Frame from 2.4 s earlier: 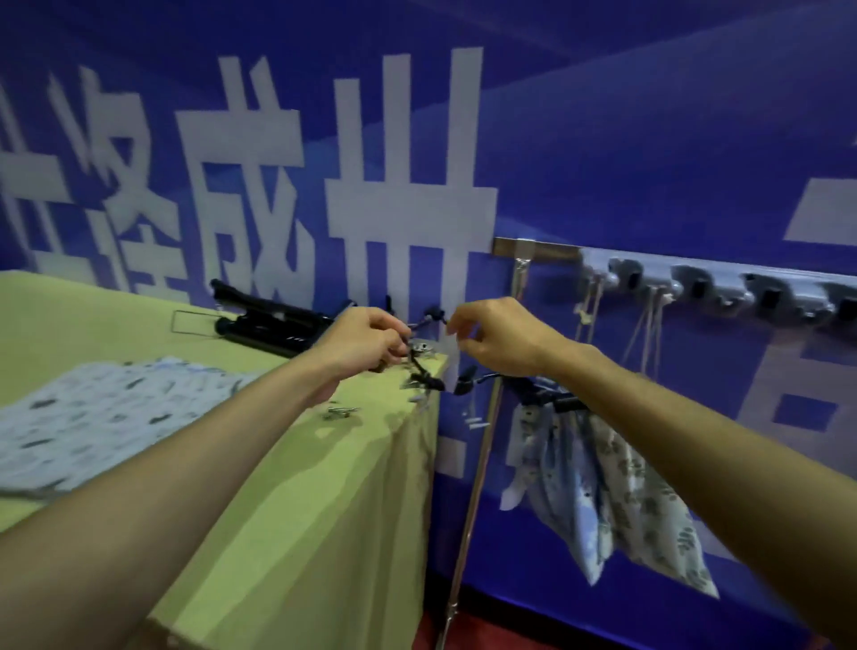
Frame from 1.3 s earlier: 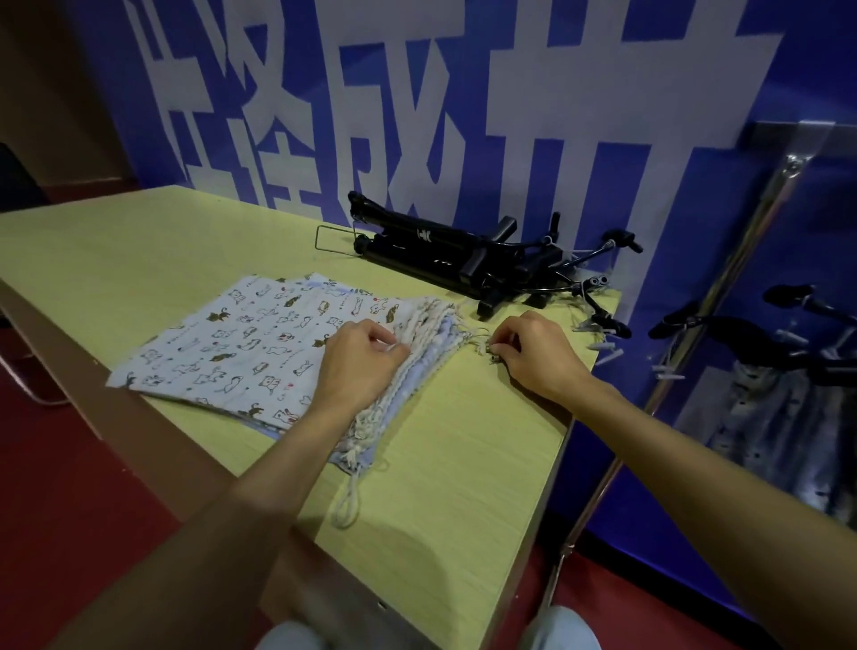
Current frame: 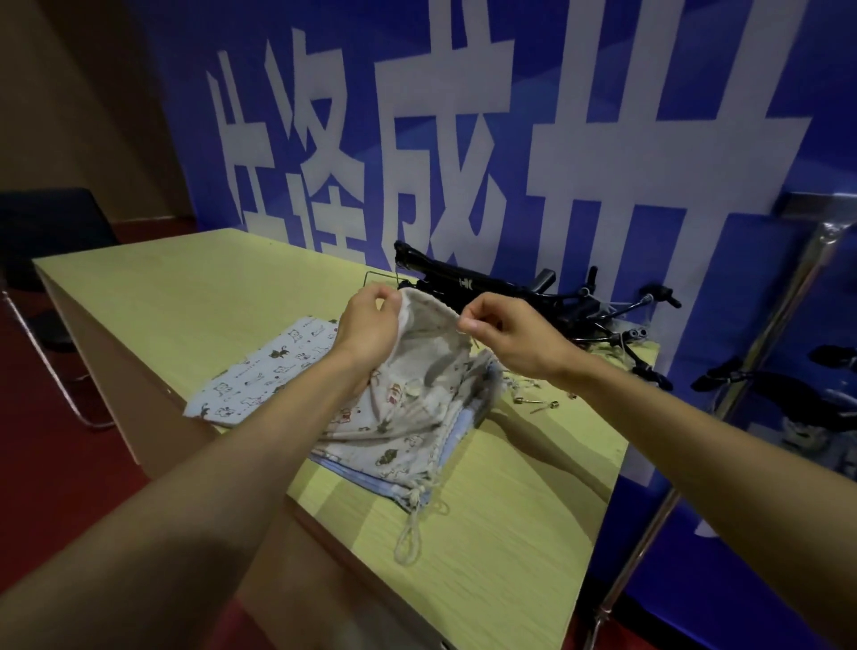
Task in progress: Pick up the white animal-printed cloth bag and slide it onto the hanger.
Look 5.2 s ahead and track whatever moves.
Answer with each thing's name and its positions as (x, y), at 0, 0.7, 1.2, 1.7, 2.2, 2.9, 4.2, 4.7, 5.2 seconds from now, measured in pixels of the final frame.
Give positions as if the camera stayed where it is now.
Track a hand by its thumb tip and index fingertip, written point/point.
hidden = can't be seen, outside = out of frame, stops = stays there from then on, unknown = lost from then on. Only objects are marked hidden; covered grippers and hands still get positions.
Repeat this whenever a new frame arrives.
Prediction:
white animal-printed drawstring bag: (382, 395) (468, 338) outside hidden hidden (661, 505) (557, 437) (606, 417) (775, 463)
black hand pump: (469, 281) (469, 281) (469, 281) (469, 281) (469, 281) (469, 281) (453, 244) (526, 119) outside
small metal pin: (459, 319) (512, 110) hidden hidden hidden hidden hidden hidden hidden
left hand: (391, 290)/(403, 300) (469, 90)/(482, 111) (840, 4)/(794, 56) outside outside (557, 337)/(557, 352) (493, 345)/(497, 356) (533, 265)/(540, 278) (695, 231)/(663, 260)
right hand: (457, 323)/(455, 329) (510, 126)/(510, 129) outside outside outside (630, 324)/(639, 337) (499, 263)/(489, 236) (589, 188)/(600, 154) (818, 282)/outside

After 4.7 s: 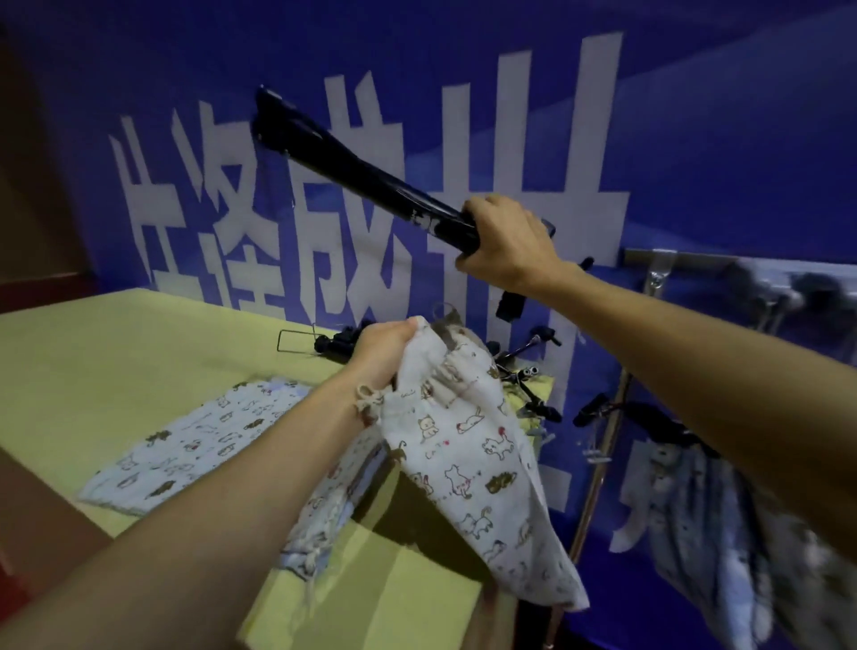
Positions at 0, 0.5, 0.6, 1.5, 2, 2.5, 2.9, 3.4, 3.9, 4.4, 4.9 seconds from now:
white animal-printed drawstring bag: (475, 462) (548, 464) (578, 479) (599, 505) (645, 533) (740, 578) (770, 609) (715, 594) (684, 598) (665, 599) (669, 617)
black hand pump: (402, 198) hidden hidden hidden hidden hidden hidden outside outside outside outside
left hand: (422, 322)/(429, 333) (536, 292)/(521, 315) (560, 303)/(557, 324) (523, 314)/(547, 322) (709, 339)/(713, 356) outside/(788, 375) (757, 413)/(736, 397) (706, 411)/(678, 401) (649, 437)/(645, 420) (642, 442)/(638, 423) (633, 458)/(622, 435)
right hand: (463, 253)/(469, 225) (611, 335)/(656, 333) (635, 348)/(679, 363) (795, 468)/(771, 436) (809, 512)/(779, 438) (833, 444)/(776, 364) outside/(851, 381) (771, 449)/(784, 450) (728, 481)/(731, 446) (685, 472)/(676, 455) (708, 441)/(704, 433)

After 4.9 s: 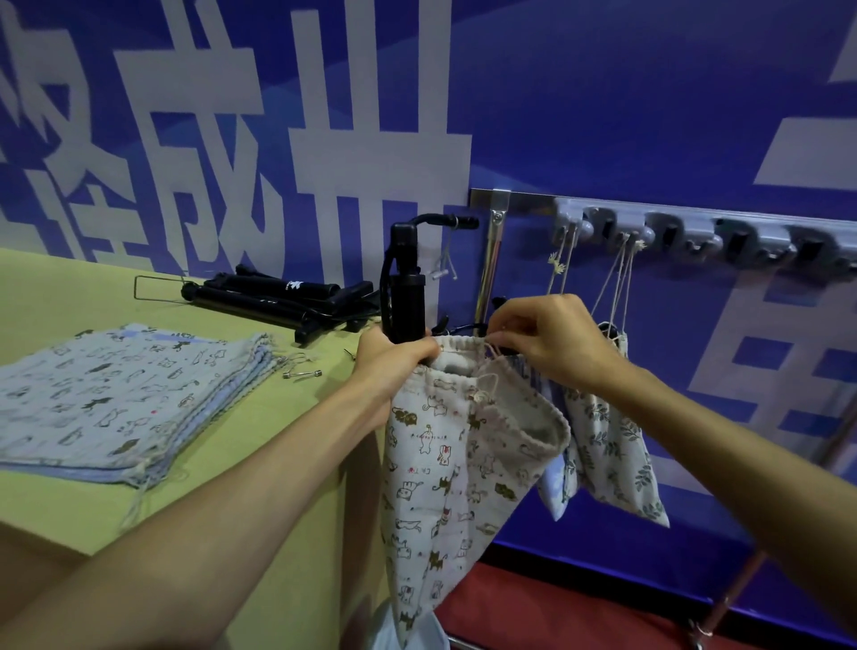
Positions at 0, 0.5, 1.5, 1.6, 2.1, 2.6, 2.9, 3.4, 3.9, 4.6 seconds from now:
white animal-printed drawstring bag: (455, 469) (436, 471) (417, 486) (420, 480) (529, 491) (547, 489) (577, 500) (654, 497) (694, 490) (634, 422)
black hand pump: (406, 306) (398, 300) (390, 304) (389, 305) (438, 360) (444, 319) (447, 314) (560, 361) (596, 333) (576, 345)
left hand: (439, 356)/(432, 339) (431, 350)/(426, 332) (420, 354)/(414, 337) (421, 357)/(414, 340) (423, 349)/(419, 374) (540, 353)/(529, 338) (542, 359)/(526, 353) (651, 290)/(666, 296) (714, 259)/(719, 272) (656, 271)/(665, 280)
right hand: (490, 336)/(489, 330) (473, 363)/(481, 368) (455, 384)/(463, 380) (458, 366)/(464, 366) (481, 325)/(467, 311) (524, 301)/(514, 296) (574, 307)/(566, 299) (650, 234)/(653, 230) (755, 236)/(756, 230) (697, 235)/(701, 237)

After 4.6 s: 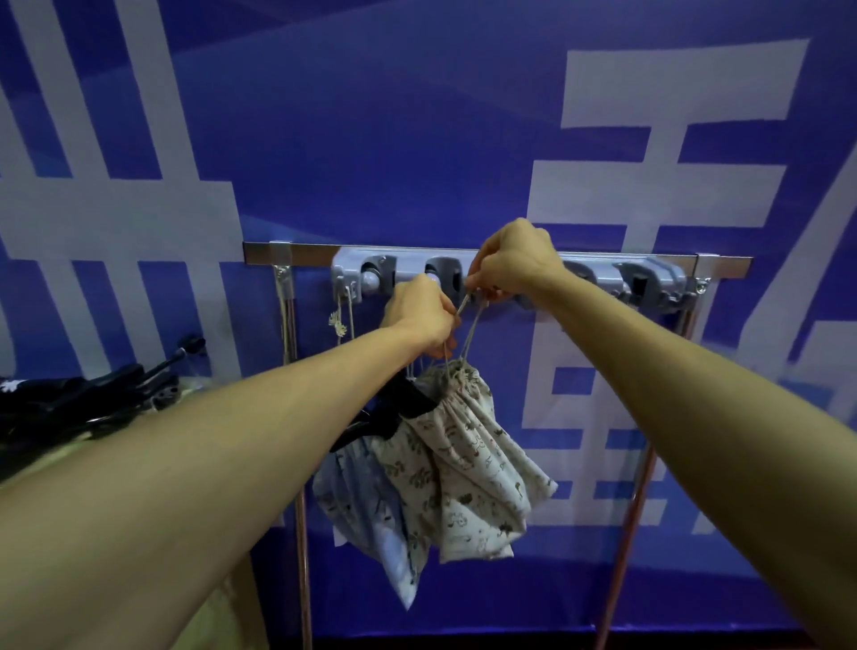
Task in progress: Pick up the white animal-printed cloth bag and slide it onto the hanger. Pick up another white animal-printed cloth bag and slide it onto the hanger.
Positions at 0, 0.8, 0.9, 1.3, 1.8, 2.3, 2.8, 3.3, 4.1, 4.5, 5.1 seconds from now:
white animal-printed drawstring bag: (479, 469) (497, 457) stops
black hand pump: (408, 398) (438, 406) stops
left hand: (444, 319)/(455, 328) (304, 352)/(323, 346) (217, 376)/(240, 364) outside outside outside outside outside (49, 311)/(68, 327) outside outside
right hand: (472, 278)/(476, 280) (356, 305)/(342, 311) (273, 346)/(263, 351) outside outside outside outside outside (162, 351)/(190, 341) (31, 492)/(89, 441) outside/(39, 414)

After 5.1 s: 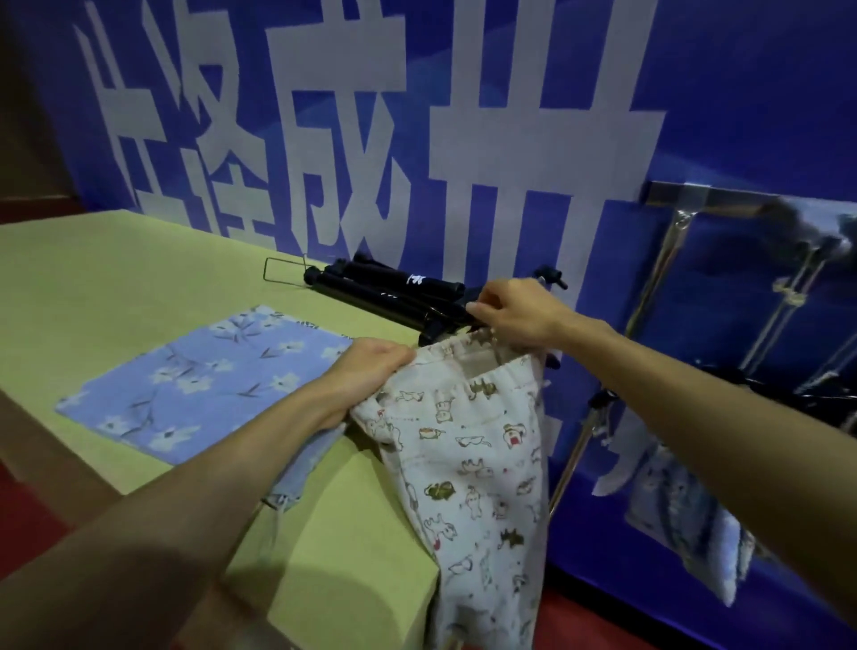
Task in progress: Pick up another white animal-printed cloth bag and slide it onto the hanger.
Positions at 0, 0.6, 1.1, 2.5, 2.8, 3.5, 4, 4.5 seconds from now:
white animal-printed drawstring bag: (475, 476) (455, 436) (455, 432) (662, 483) (667, 496) outside outside outside
black hand pump: (412, 281) (412, 284) (408, 248) outside outside (846, 386) (771, 359) (629, 316)
left hand: (414, 354)/(408, 374) (399, 344)/(406, 365) (409, 348)/(400, 378) (597, 246)/(611, 272) (620, 256)/(624, 273) (796, 309)/(809, 344) (801, 388)/(775, 362) (665, 322)/(654, 330)
right hand: (466, 302)/(480, 312) (431, 301)/(441, 289) (429, 269)/(444, 249) outside outside (843, 333)/(851, 326) (788, 329)/(747, 317) (671, 427)/(675, 439)

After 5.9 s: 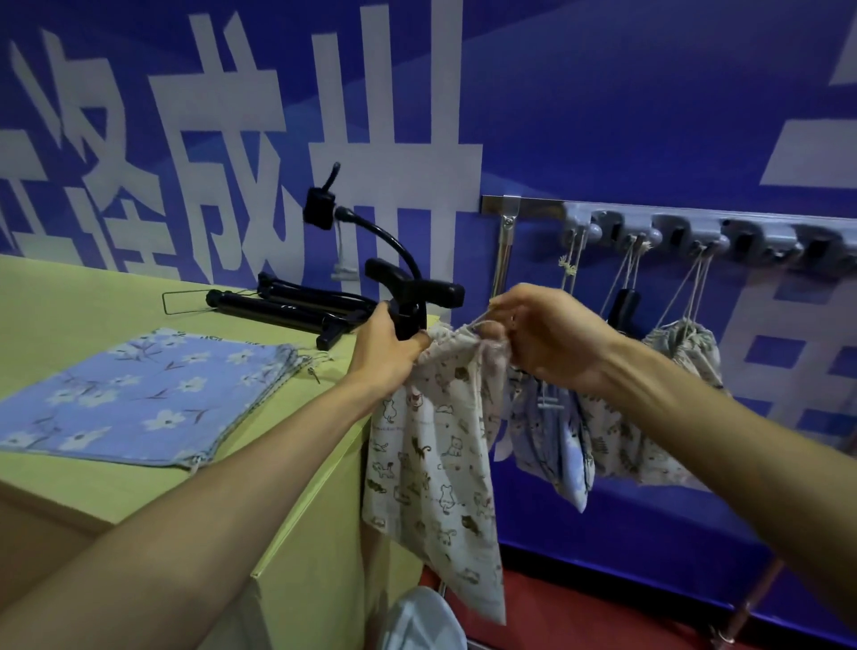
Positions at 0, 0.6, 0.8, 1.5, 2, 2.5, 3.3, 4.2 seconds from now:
white animal-printed drawstring bag: (439, 456) (467, 466) (455, 473) (436, 479) (425, 466) (483, 478) (531, 508) (561, 514)
black hand pump: (408, 315) (422, 324) (414, 328) (395, 332) (394, 330) (424, 328) (457, 336) (483, 343)
left hand: (429, 323)/(414, 305) (446, 339)/(444, 322) (439, 345)/(441, 327) (416, 345)/(419, 330) (415, 338)/(416, 323) (449, 327)/(453, 331) (488, 332)/(482, 309) (553, 333)/(553, 361)
right hand: (481, 310)/(496, 325) (498, 330)/(515, 347) (488, 339)/(487, 337) (464, 362)/(465, 367) (472, 334)/(468, 334) (480, 305)/(488, 323) (482, 295)/(493, 325) (540, 287)/(562, 310)

